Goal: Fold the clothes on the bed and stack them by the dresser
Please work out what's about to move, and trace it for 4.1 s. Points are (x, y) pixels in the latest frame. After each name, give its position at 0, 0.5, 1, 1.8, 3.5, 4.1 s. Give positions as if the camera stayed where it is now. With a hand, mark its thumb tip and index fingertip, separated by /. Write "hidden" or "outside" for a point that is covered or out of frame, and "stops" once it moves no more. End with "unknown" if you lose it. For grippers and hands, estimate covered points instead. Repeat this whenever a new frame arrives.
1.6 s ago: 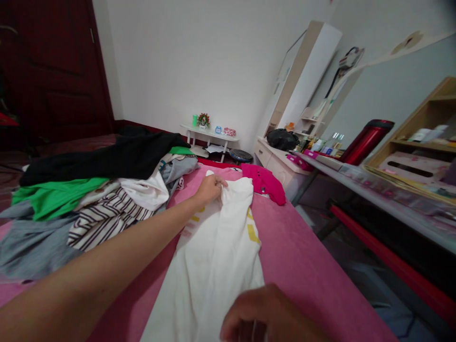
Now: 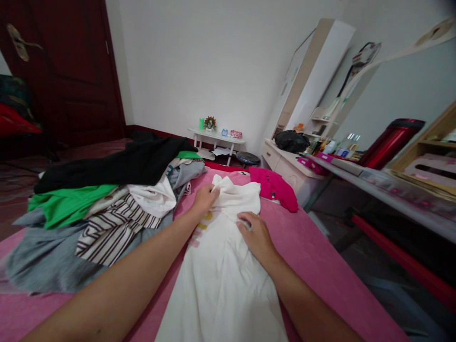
white shirt with yellow lettering: (224, 252) (229, 242) (232, 240) (224, 250) (226, 251) (227, 267)
left hand: (221, 191)/(218, 196) (216, 189)/(215, 188) (215, 189)/(214, 184) (227, 195)/(220, 184) (235, 200)/(242, 196) (224, 217)/(230, 211)

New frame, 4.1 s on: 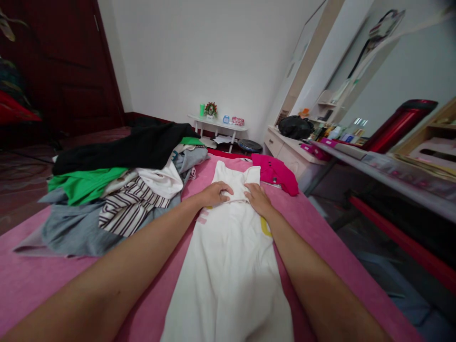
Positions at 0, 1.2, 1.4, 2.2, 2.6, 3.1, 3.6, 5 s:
white shirt with yellow lettering: (231, 242) (230, 290) (241, 258) (228, 263) (226, 253) (215, 252) stops
left hand: (228, 199)/(233, 194) outside (211, 237)/(203, 246) (190, 273)/(198, 253) (206, 218)/(211, 200) (227, 211)/(230, 200) (218, 187)/(214, 195) (217, 199)/(214, 202)

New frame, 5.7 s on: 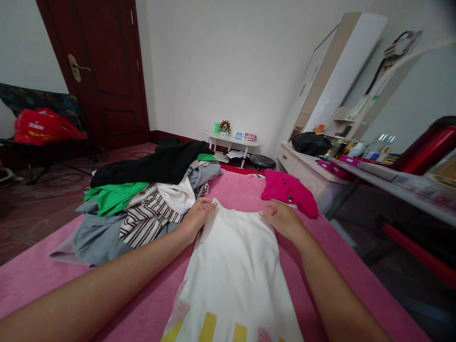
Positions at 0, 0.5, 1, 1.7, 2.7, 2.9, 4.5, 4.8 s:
white shirt with yellow lettering: (234, 274) (237, 281) (234, 289) (247, 260) (247, 256) (251, 254) (295, 178) (294, 181)
left hand: (218, 206)/(213, 202) (220, 275)/(226, 248) (191, 324)/(187, 328) (243, 200)/(239, 187) (200, 282)/(219, 294) (195, 287)/(212, 301) (244, 244)/(249, 248) (244, 243)/(247, 247)

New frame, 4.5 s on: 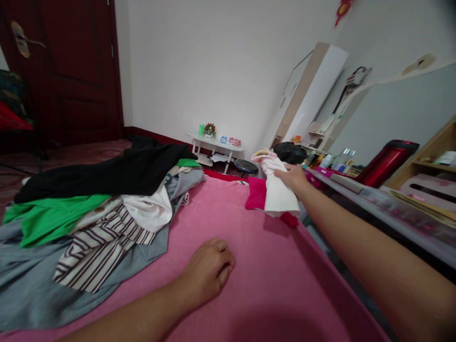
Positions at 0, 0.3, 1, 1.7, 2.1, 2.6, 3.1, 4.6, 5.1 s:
white shirt with yellow lettering: (278, 188) (279, 194) (281, 206) stops
black long-sleeved top: (114, 175) (114, 175) (114, 175) (114, 175) (114, 175) (114, 175) (114, 175) (194, 231) (189, 237)
left hand: (226, 266)/(232, 270) (226, 264)/(229, 269) (229, 264)/(231, 269) (227, 267)/(231, 272) (227, 267)/(230, 272) (226, 268)/(231, 272) (226, 272)/(232, 272) outside outside

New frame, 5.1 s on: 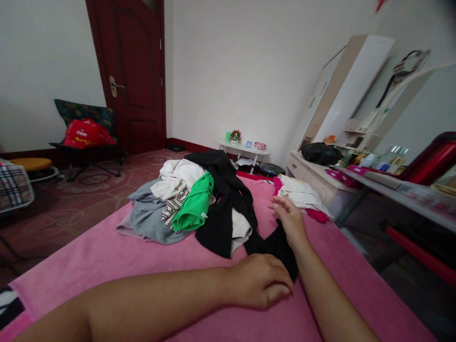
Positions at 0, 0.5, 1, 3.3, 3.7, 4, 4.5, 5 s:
black long-sleeved top: (232, 209) hidden hidden (257, 206) (259, 208) (259, 212) (266, 212) (256, 203)
left hand: (289, 295)/(295, 300) (300, 310)/(301, 303) (232, 205)/(235, 197) (238, 176)/(239, 165) (207, 286)/(222, 249) (188, 249)/(193, 247) (222, 202)/(230, 196) (206, 208)/(221, 197)

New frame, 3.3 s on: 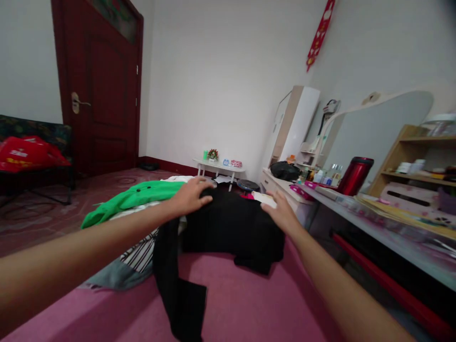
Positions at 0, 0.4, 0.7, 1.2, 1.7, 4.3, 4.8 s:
black long-sleeved top: (228, 226) (230, 228) (230, 232) (237, 232) (229, 223) (264, 241) (233, 293)
left hand: (209, 198)/(211, 187) (173, 331)/(192, 280) (151, 288)/(158, 284) (193, 226)/(202, 219) (177, 235)/(194, 221) (211, 230)/(224, 226) unknown
right hand: (262, 202)/(264, 193) (264, 279)/(255, 248) (268, 279)/(262, 263) (268, 286)/(258, 277) (265, 235)/(264, 238) (337, 245)/(335, 239) (315, 312)/(305, 297)

